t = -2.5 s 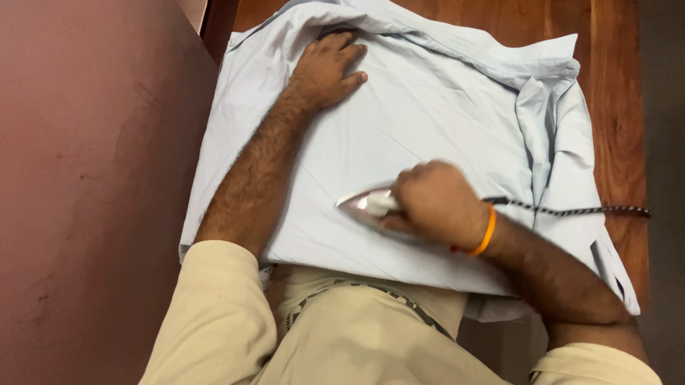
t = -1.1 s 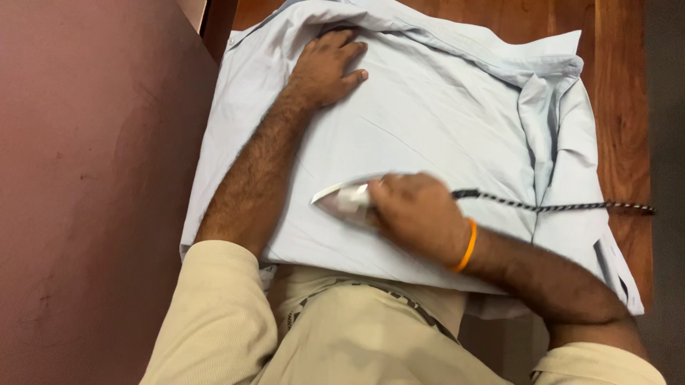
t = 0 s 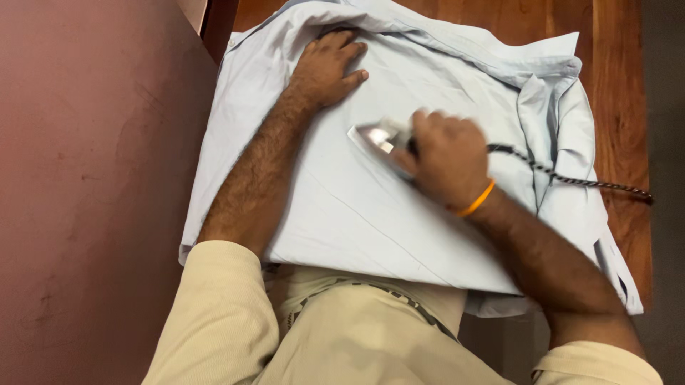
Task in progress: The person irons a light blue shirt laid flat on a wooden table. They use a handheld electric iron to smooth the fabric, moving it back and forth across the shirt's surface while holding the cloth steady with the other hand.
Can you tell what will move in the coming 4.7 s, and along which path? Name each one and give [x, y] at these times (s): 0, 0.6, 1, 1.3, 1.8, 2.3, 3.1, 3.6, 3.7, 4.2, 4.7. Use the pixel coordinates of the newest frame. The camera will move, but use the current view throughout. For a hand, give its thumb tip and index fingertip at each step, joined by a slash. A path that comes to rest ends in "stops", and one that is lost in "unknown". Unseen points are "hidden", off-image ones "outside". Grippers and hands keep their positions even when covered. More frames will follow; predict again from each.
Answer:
silver corded electric iron: [407, 153] [385, 174] [444, 109] [438, 117] [366, 205] [396, 145] [439, 111] [430, 116] [430, 117] [431, 118] [418, 128]
right hand: [391, 152]/[421, 134] [373, 178]/[389, 155] [434, 102]/[465, 81] [425, 113]/[455, 90] [357, 219]/[360, 183] [379, 149]/[394, 105] [426, 109]/[456, 77] [418, 117]/[447, 89] [418, 118]/[446, 89] [417, 119]/[448, 89] [405, 130]/[430, 96]

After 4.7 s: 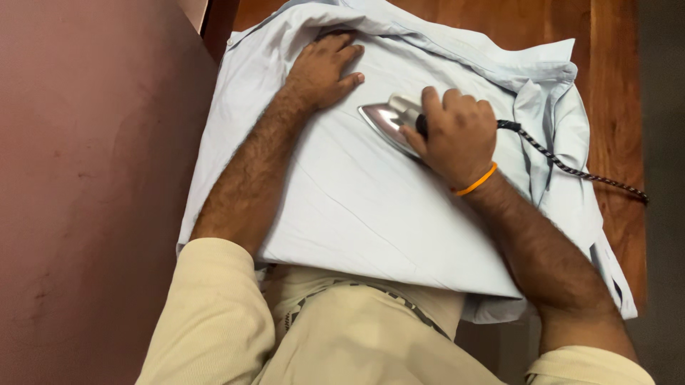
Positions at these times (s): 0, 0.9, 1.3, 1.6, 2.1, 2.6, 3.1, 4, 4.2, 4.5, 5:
silver corded electric iron: [414, 130] [403, 180] [462, 112] [421, 176] [410, 172] [445, 137] [393, 204] [427, 140] [439, 128] [438, 128] [430, 139]
left hand: [361, 79]/[359, 46] [353, 73]/[356, 43] [370, 89]/[355, 42] [368, 89]/[356, 41] [369, 88]/[357, 43] [370, 88]/[358, 44] [377, 93]/[369, 52] [379, 95]/[373, 56] [380, 91]/[374, 54] [382, 93]/[374, 56] [372, 91]/[372, 59]
right hand: [402, 132]/[427, 99] [396, 188]/[417, 163] [449, 105]/[487, 89] [413, 179]/[434, 159] [399, 177]/[423, 155] [431, 136]/[463, 115] [380, 211]/[403, 192] [408, 139]/[438, 91] [428, 132]/[454, 79] [428, 131]/[455, 82] [419, 143]/[446, 117]

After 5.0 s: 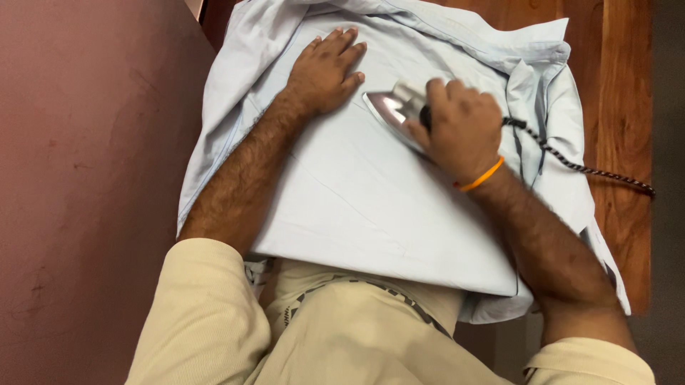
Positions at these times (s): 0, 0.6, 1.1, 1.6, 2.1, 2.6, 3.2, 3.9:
silver corded electric iron: [417, 122] [378, 170] [426, 120] [408, 133] [399, 150] [387, 158] [385, 128] [403, 134]
left hand: [361, 75]/[361, 42] [359, 73]/[361, 40] [365, 74]/[362, 38] [364, 80]/[359, 41] [367, 78]/[361, 38] [365, 76]/[362, 38] [363, 59]/[364, 39] [357, 66]/[358, 32]
right hand: [406, 127]/[433, 98] [367, 175]/[383, 150] [421, 116]/[445, 94] [399, 133]/[423, 110] [390, 151]/[409, 127] [378, 160]/[396, 137] [378, 127]/[399, 98] [395, 133]/[419, 107]

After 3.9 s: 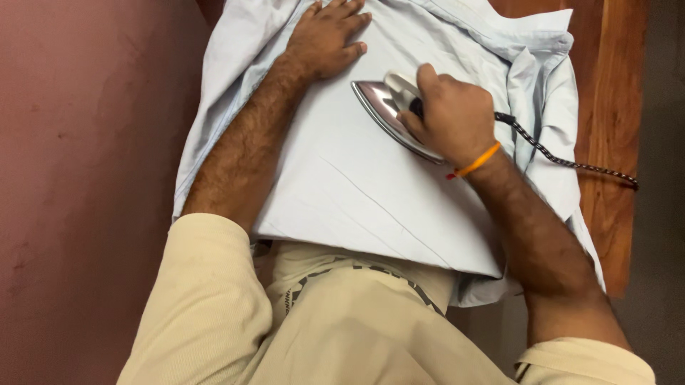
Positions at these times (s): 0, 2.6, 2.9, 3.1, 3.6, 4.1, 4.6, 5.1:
silver corded electric iron: [409, 118] [390, 199] [397, 208] [408, 165] [432, 101] [438, 107] [442, 78] [373, 154]
right hand: [401, 117]/[428, 90] [381, 202]/[400, 186] [389, 213]/[411, 196] [399, 167]/[424, 146] [420, 101]/[455, 63] [424, 106]/[459, 70] [432, 71]/[466, 41] [365, 159]/[378, 119]

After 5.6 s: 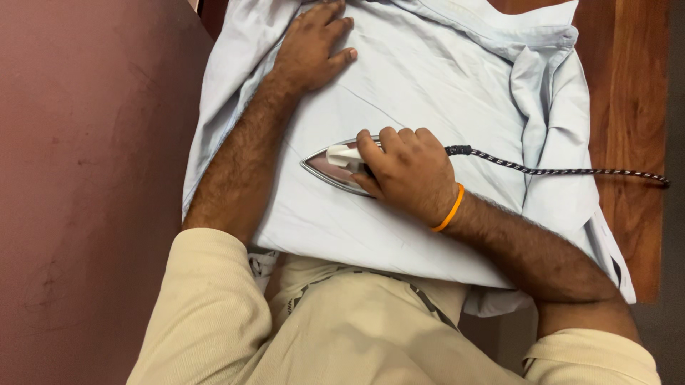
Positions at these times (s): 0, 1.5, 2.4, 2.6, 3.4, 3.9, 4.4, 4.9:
silver corded electric iron: [366, 167] [407, 108] [404, 119] [374, 167] [433, 104] [362, 214] [403, 90] [373, 225]
left hand: [353, 55]/[348, 19] [365, 44]/[352, 23] [355, 56]/[346, 18] stops
right hand: [355, 177]/[363, 139] [396, 112]/[420, 67] [391, 121]/[419, 92] [359, 170]/[383, 145] [417, 104]/[450, 79] [360, 225]/[349, 197] [393, 101]/[422, 49] [381, 229]/[375, 210]

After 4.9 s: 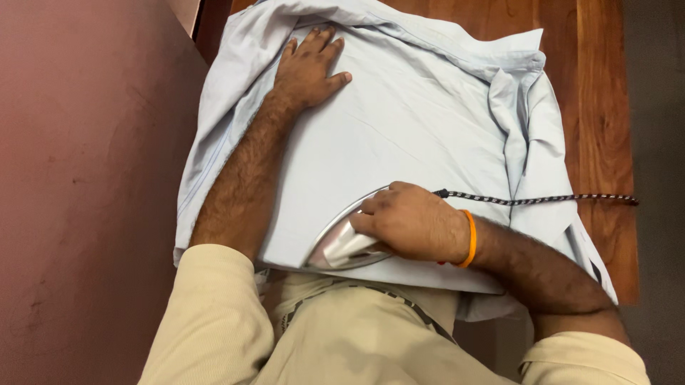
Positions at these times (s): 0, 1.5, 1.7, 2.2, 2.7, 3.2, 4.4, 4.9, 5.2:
silver corded electric iron: [366, 235] [385, 123] [398, 110] [352, 211] [375, 150] [382, 133] [416, 110] [351, 202] [354, 196]
right hand: [374, 240]/[368, 220] [371, 128]/[382, 88] [388, 117]/[406, 66] [332, 227]/[361, 203] [354, 159]/[367, 108] [373, 145]/[382, 99] [389, 123]/[430, 95] [338, 231]/[364, 194] [347, 224]/[369, 188]

